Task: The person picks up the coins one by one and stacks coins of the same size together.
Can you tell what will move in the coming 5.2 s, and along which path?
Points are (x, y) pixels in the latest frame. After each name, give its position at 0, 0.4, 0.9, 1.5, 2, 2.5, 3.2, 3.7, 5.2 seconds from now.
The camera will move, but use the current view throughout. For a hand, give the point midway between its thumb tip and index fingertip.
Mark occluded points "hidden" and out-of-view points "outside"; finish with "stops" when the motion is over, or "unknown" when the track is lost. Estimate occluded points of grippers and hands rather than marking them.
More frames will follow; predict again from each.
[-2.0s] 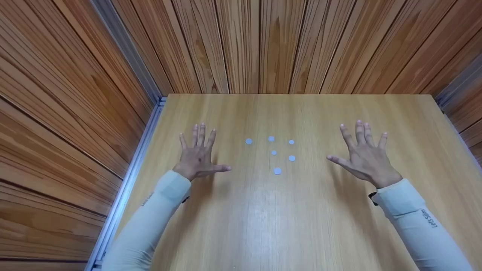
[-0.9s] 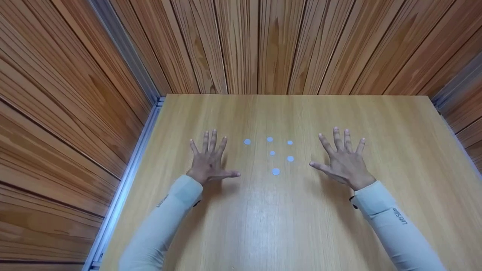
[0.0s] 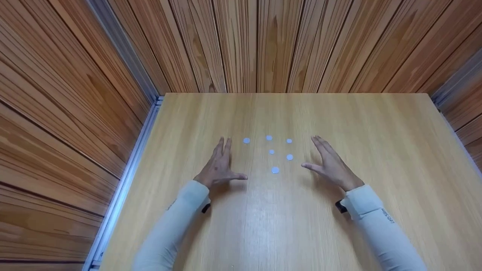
large silver coin: (275, 170) (275, 170) (275, 170) (275, 170) (275, 170) (275, 170) (274, 171) (271, 174) (253, 186)
left hand: (242, 158) (246, 158) (257, 165) (266, 167) (273, 169) (277, 169) (277, 170) (273, 174) (257, 185)
right hand: (311, 152) (309, 153) (301, 161) (289, 167) (283, 169) (280, 170) (280, 171) (276, 175) (259, 186)

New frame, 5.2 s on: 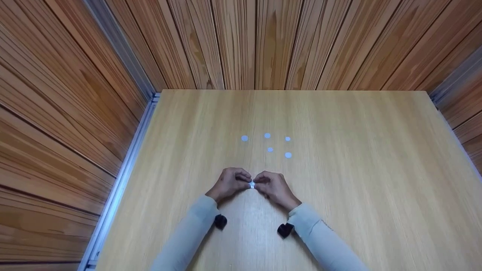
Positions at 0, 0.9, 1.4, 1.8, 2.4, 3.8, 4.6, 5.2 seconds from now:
large silver coin: (245, 138) (245, 138) (245, 138) (245, 138) (245, 138) (242, 150) (243, 161) (243, 169)
left hand: (255, 183) (250, 170) (245, 148) (246, 140) (249, 138) (246, 149) (246, 160) (247, 169)

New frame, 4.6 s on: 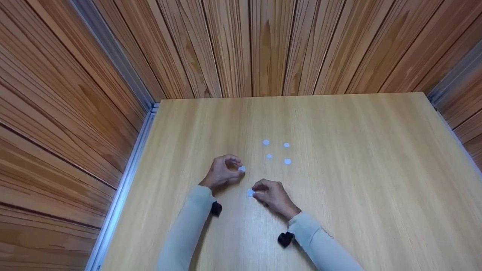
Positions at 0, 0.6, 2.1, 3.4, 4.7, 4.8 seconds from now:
large silver coin: (242, 169) (242, 178) (249, 191) stops
left hand: (245, 168) (246, 177) (253, 192) stops

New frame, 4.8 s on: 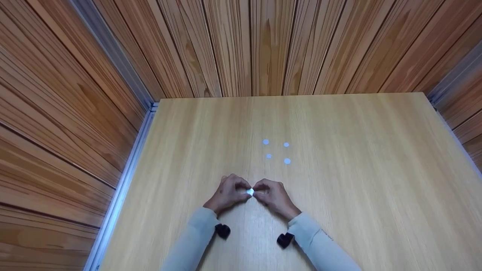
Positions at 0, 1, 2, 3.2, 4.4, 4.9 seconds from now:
right hand: (257, 191) (261, 189) (272, 176) (278, 148) (269, 142) (268, 142)

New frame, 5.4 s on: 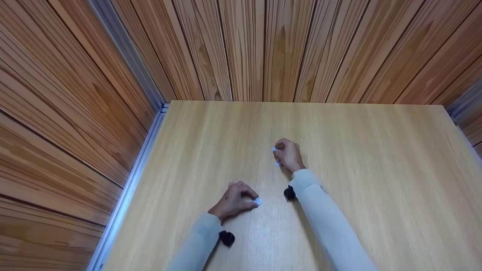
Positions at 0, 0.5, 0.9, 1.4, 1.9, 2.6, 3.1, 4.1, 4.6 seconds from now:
medium silver coin: (274, 150) (274, 150) (274, 150) (274, 150) (273, 151) (269, 157) (266, 164) (275, 186) (277, 193)
right hand: (277, 150) (277, 149) (277, 150) (277, 149) (275, 151) (272, 156) (271, 165) (278, 186) (281, 194)

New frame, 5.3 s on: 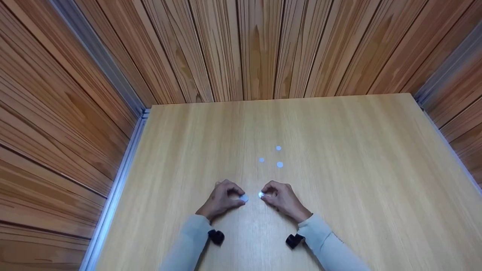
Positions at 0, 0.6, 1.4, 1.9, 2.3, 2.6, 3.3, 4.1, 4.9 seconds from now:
left hand: (248, 198) (249, 198) (249, 198) (249, 198) (249, 198) (249, 198) (253, 197) (262, 198) (264, 198)

